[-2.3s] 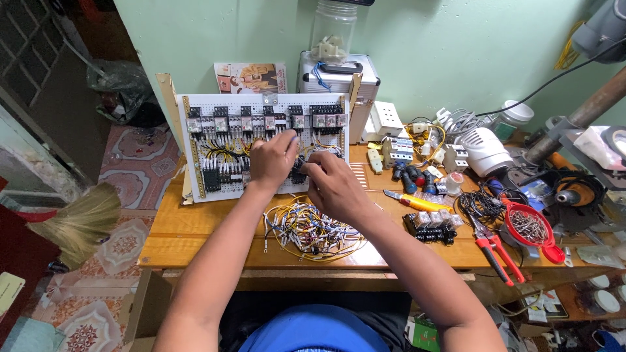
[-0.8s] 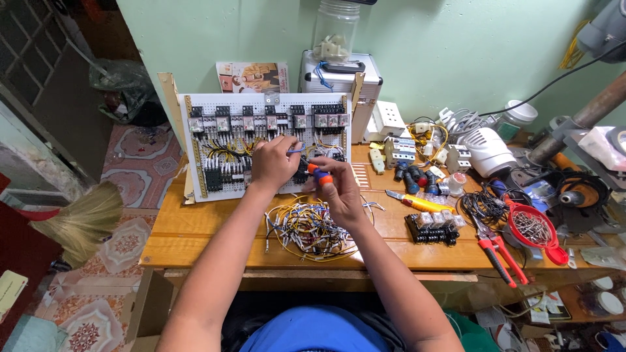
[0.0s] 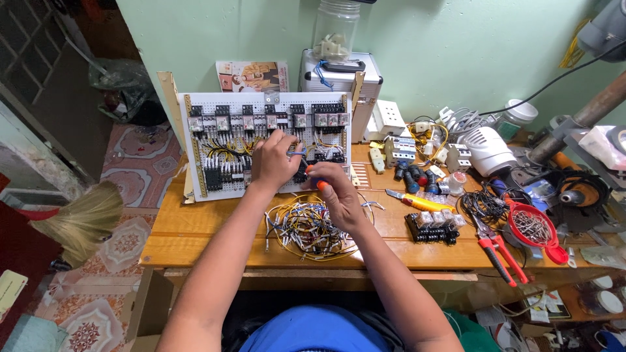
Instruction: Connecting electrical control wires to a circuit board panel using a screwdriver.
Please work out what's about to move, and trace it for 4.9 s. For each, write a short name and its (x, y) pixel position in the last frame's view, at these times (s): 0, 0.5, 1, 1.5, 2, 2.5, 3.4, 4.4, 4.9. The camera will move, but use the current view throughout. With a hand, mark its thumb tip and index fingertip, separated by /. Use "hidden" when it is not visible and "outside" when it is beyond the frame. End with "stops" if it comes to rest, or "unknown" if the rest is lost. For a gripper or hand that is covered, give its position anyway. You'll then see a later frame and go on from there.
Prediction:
orange and blue screwdriver: (315, 177) (316, 177) (317, 174) (317, 173) (317, 173) (309, 167) (312, 168) (308, 165) (306, 169)
right hand: (324, 185)/(312, 175) (319, 189)/(312, 171) (320, 186)/(316, 169) (329, 178)/(316, 168) (312, 181)/(312, 168) (315, 181)/(310, 177) (316, 177)/(312, 172) (298, 174)/(295, 169) (300, 179)/(294, 178)

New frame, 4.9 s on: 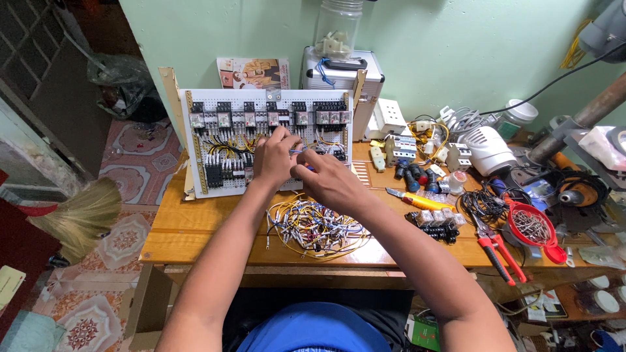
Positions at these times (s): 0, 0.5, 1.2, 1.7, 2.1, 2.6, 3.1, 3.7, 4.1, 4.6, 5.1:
orange and blue screwdriver: (309, 167) (309, 166) (311, 166) (312, 167) (309, 180) (311, 180) (308, 180) (308, 179) (311, 179) (313, 178) (316, 175)
right hand: (303, 178)/(297, 176) (297, 181)/(300, 176) (302, 179)/(302, 173) (302, 179)/(301, 176) (293, 186)/(291, 175) (302, 190)/(301, 174) (298, 194)/(303, 177) (308, 191)/(300, 176) (305, 195)/(309, 177) (310, 190)/(314, 172) (316, 186)/(316, 168)

